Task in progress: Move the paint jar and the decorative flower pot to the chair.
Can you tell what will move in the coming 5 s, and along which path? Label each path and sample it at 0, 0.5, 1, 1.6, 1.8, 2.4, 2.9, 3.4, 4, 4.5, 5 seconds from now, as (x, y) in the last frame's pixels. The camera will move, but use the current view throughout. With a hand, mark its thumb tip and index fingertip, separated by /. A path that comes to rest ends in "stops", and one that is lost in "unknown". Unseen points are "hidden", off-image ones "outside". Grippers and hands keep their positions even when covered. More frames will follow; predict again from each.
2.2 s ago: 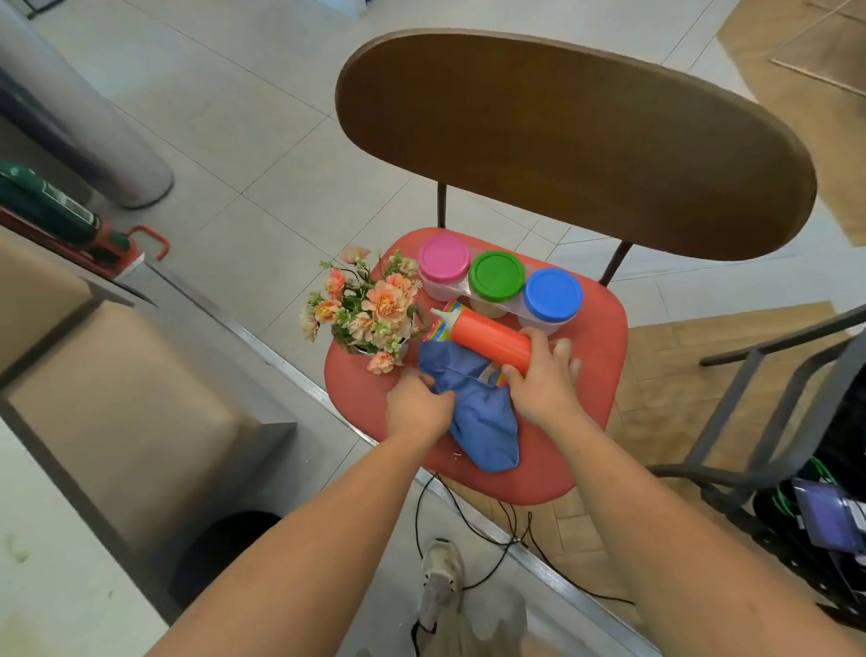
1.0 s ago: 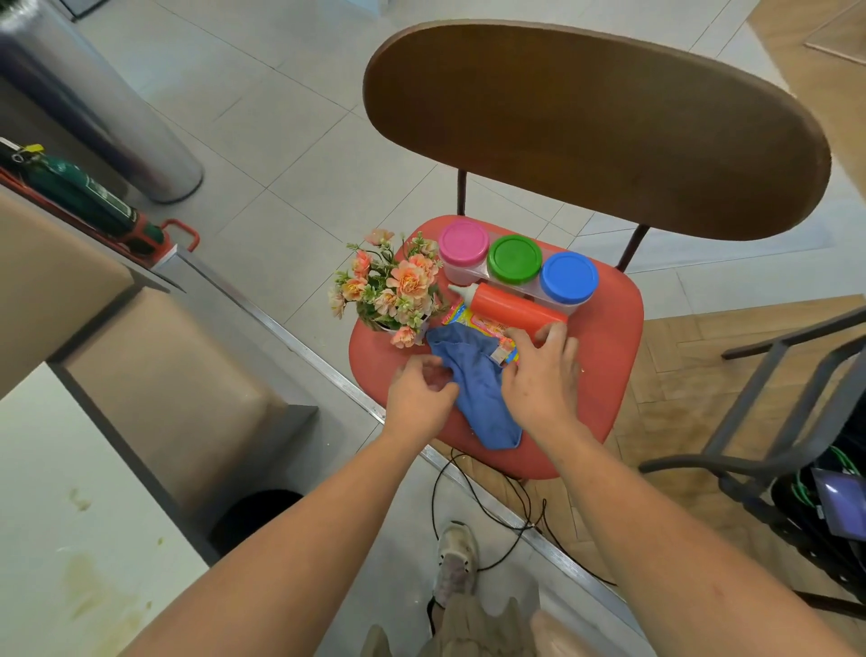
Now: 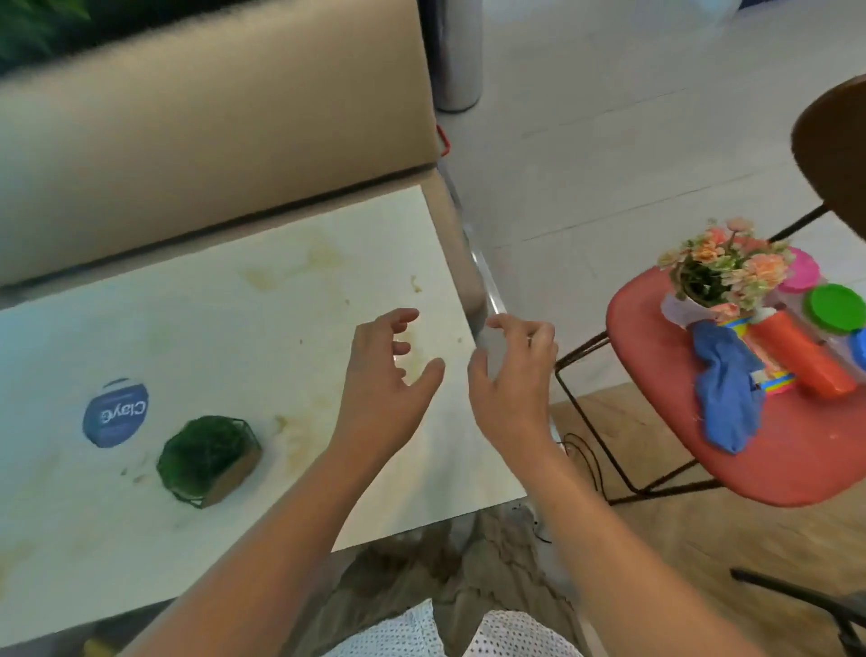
green grass ornament in wire pot: (208, 461) (208, 461) (178, 463) (201, 437) (237, 391) (558, 291) (824, 349) (825, 427) (808, 408) (807, 415) (807, 415)
left hand: (439, 357)/(415, 308) (171, 443)/(139, 396) (182, 508)/(136, 442) (204, 485)/(164, 418) (230, 448)/(195, 378) (526, 353)/(551, 275) (767, 310)/(780, 231) (740, 320)/(752, 257) (747, 321)/(761, 256) (749, 318)/(753, 256) (680, 353)/(680, 319)
right hand: (477, 353)/(488, 321) (252, 413)/(252, 383) (191, 449)/(210, 431) (204, 438)/(224, 417) (254, 374)/(283, 357) (600, 265)/(571, 278) outside (829, 417)/outside (793, 392)/outside (817, 392)/(846, 374) (697, 376)/(697, 359)

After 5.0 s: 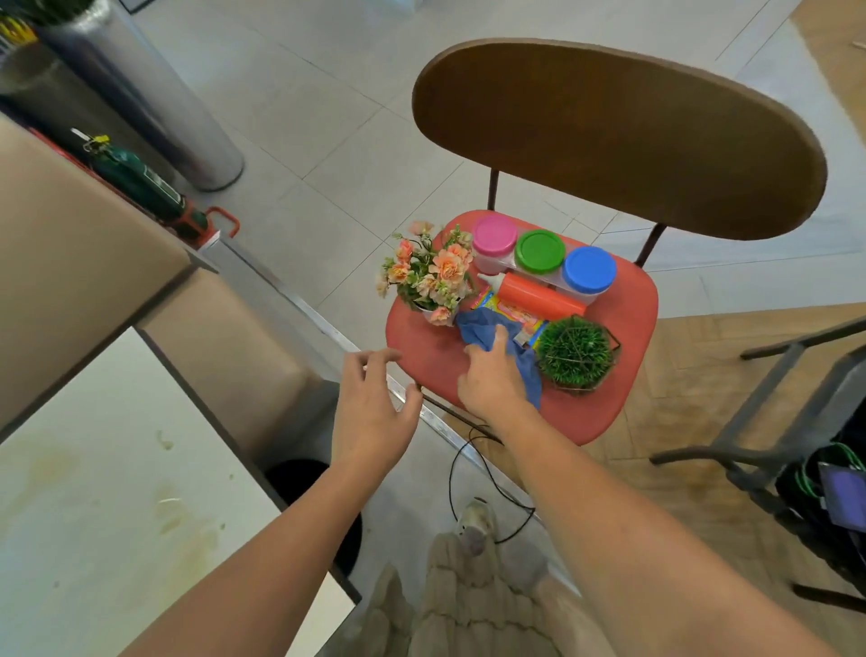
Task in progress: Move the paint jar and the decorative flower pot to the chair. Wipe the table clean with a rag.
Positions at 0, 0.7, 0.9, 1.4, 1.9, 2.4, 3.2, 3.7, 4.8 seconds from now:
blue rag: (503, 344) (474, 342) (473, 345) (366, 403) (136, 467) outside outside outside (1, 554)
left hand: (416, 383)/(400, 353) (391, 414)/(373, 382) (404, 418)/(392, 397) (355, 386)/(356, 366) (96, 454)/(107, 444) outside outside outside outside
right hand: (470, 374)/(469, 354) (479, 370)/(482, 341) (474, 367)/(480, 345) (370, 403)/(373, 392) (125, 433)/(123, 431) outside outside outside outside

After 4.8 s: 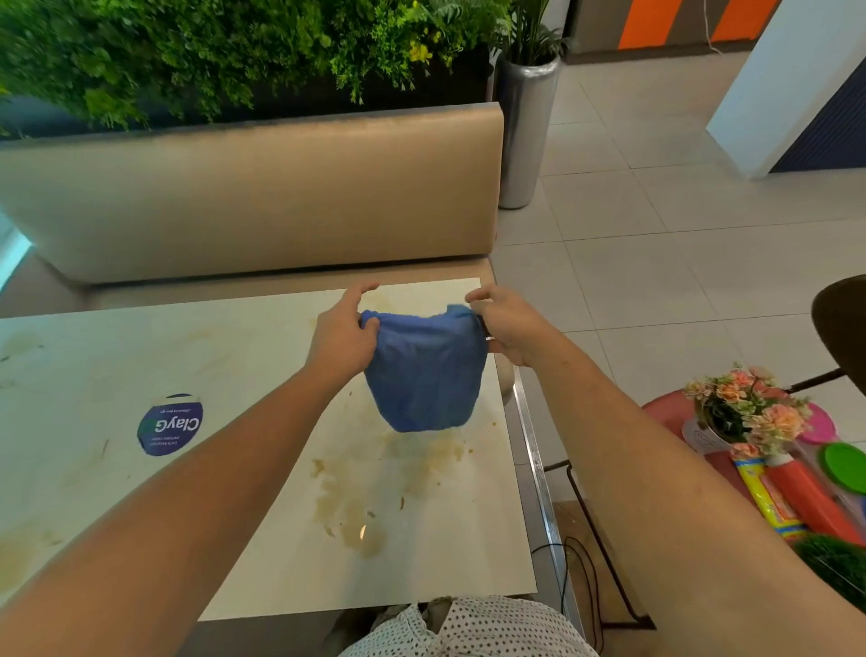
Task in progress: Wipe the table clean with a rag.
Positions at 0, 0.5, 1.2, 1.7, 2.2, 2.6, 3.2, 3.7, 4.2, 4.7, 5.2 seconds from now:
blue rag: (425, 367) (413, 361) (415, 341) (432, 316) (434, 323) (415, 304) (386, 334) (331, 335) (375, 300) (386, 345) (460, 336)
left hand: (367, 315)/(372, 283) (407, 363)/(400, 341) (369, 315)/(369, 325) (377, 341)/(381, 320) (332, 333)/(310, 314) (327, 333)/(313, 316) (314, 367)/(299, 323) (301, 379)/(299, 321) (302, 378)/(295, 317) (299, 376)/(293, 321) (350, 366)/(339, 359)
right hand: (474, 312)/(463, 298) (448, 352)/(432, 336) (460, 310)/(469, 322) (460, 347)/(460, 339) (403, 331)/(415, 300) (401, 298)/(411, 279) (372, 334)/(375, 312) (311, 335)/(313, 315) (358, 296)/(365, 280) (372, 340)/(386, 319) (447, 332)/(456, 311)

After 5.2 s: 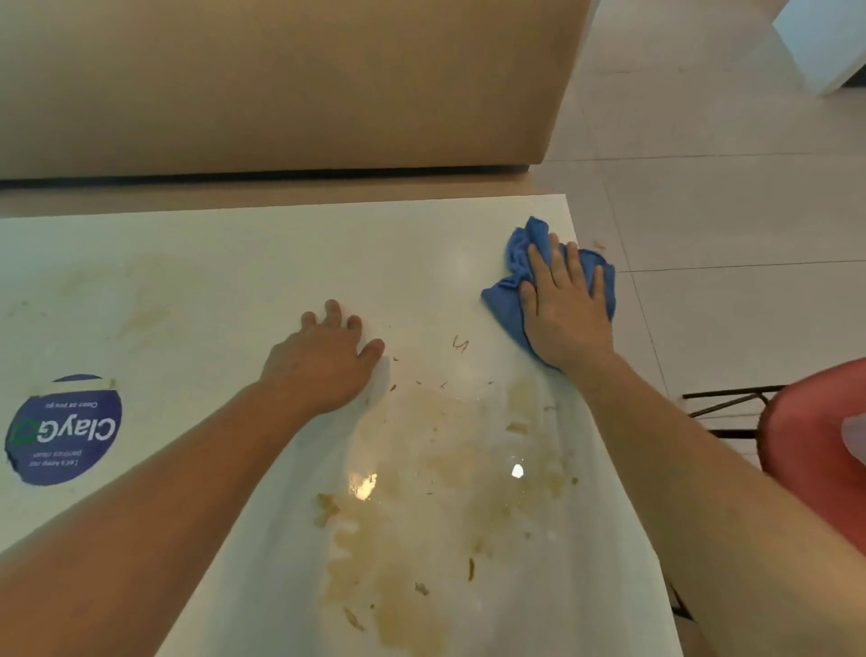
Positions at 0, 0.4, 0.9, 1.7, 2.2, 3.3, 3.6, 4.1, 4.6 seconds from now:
blue rag: (547, 289) (436, 310) (436, 351) (547, 470) (532, 472) (473, 552) (381, 468) (401, 541) (430, 513)
left hand: (375, 338)/(353, 322) (362, 338)/(353, 312) (355, 329)/(350, 314) (378, 415)/(378, 381) (289, 490)/(276, 443) (267, 508)/(269, 461) (266, 502)/(271, 452) (254, 510)/(268, 459) (233, 486)/(234, 427)
right hand: (529, 282)/(539, 247) (417, 310)/(414, 272) (402, 355)/(406, 319) (525, 477)/(517, 429) (539, 467)/(541, 411) (444, 569)/(470, 516) (363, 483)/(380, 433) (383, 570)/(396, 509) (428, 524)/(444, 469)

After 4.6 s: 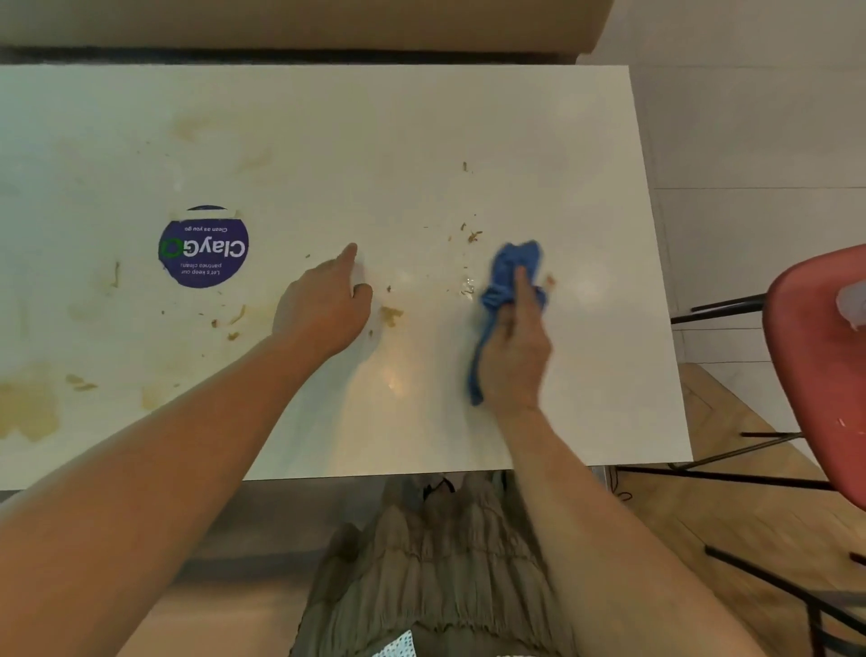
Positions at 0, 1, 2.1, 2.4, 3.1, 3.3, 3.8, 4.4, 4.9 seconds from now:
blue rag: (509, 305) (556, 244) (549, 168) (470, 150) (416, 190) (361, 206) (281, 286) (252, 291) (235, 303)
left hand: (357, 278)/(350, 240) (340, 223)/(337, 191) (334, 220)/(345, 190) (334, 219)/(345, 188) (292, 216)/(258, 172) (230, 257)/(166, 202) (211, 275)/(156, 212) (208, 252)/(164, 213) (166, 233)/(160, 219)
right hand: (509, 310)/(520, 274) (556, 239)/(565, 218) (534, 168)/(533, 155) (458, 161)/(453, 136) (411, 205)/(400, 176) (355, 221)/(344, 192) (280, 293)/(260, 271) (256, 283)/(233, 263) (220, 317)/(203, 287)

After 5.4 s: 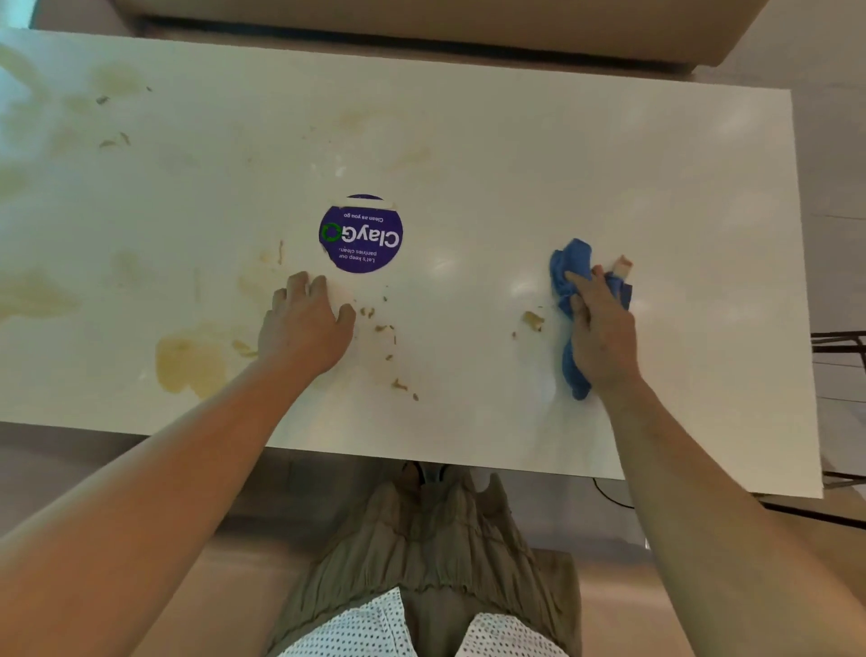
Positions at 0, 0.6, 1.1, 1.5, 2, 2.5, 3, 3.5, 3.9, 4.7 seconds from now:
blue rag: (585, 298) (465, 318) (469, 309) (329, 303) (331, 307) (229, 284) (285, 329) (128, 277) (276, 265) (239, 228)
left hand: (344, 308)/(316, 282) (335, 300)/(320, 278) (290, 298)/(288, 271) (193, 286)/(192, 259) (154, 286)/(178, 273) (99, 295)/(123, 285) (92, 291)/(123, 274) outside/(24, 246) (32, 287)/(56, 259) (37, 285)/(66, 260)
right hand: (583, 299)/(572, 278) (469, 326)/(453, 301) (451, 324)/(449, 300) (318, 327)/(315, 293) (325, 305)/(332, 283) (218, 311)/(211, 273) (253, 346)/(286, 329) (126, 308)/(114, 263) (258, 270)/(277, 246) (228, 234)/(239, 212)

